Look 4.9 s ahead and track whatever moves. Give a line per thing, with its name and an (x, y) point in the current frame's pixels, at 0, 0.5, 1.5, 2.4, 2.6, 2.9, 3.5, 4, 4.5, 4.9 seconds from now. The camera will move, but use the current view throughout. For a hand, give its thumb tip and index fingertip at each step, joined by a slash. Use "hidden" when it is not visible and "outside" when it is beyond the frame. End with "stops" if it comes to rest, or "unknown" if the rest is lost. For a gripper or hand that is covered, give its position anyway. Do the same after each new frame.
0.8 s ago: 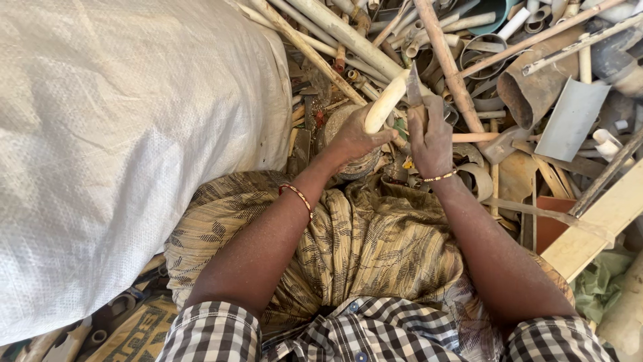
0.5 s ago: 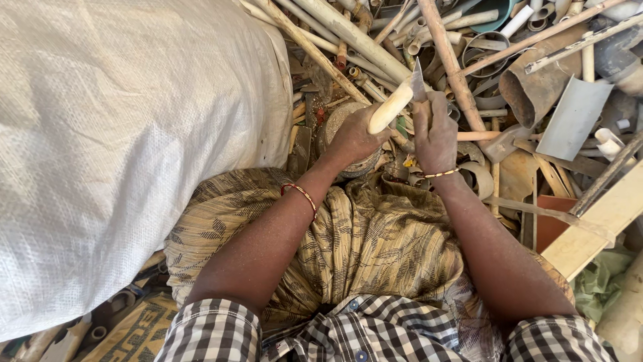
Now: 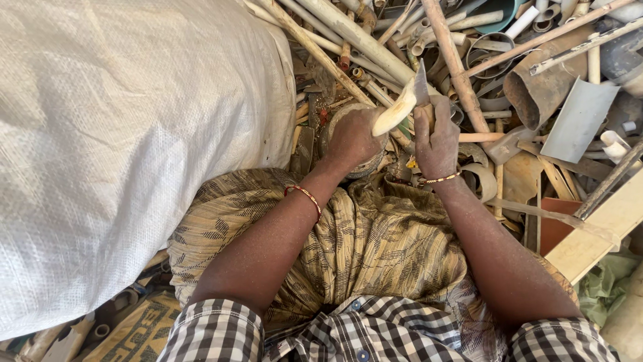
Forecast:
curved cream plastic pipe piece: (395, 113) (389, 116) (384, 110) (382, 101) (381, 99) (382, 103) (384, 105) (381, 104) (385, 100) (385, 118)
small knife with metal blade: (422, 93) (413, 93) (410, 90) (403, 96) (394, 114) (395, 114) (414, 99) (394, 120) (411, 123) (417, 115)
left hand: (383, 136)/(386, 115) (375, 139)/(381, 115) (389, 137)/(388, 124) (385, 133)/(382, 120) (384, 132)/(381, 116) (384, 135)/(381, 121) (384, 137)/(382, 121) (379, 134)/(377, 122) (377, 138)/(373, 111) (368, 140)/(373, 118)
right hand: (419, 108)/(421, 105) (414, 107)/(417, 105) (413, 111)/(415, 106) (406, 115)/(411, 108) (396, 124)/(401, 112) (397, 119)/(405, 109) (409, 112)/(415, 102) (390, 129)/(398, 111) (405, 126)/(416, 116) (410, 122)/(424, 112)

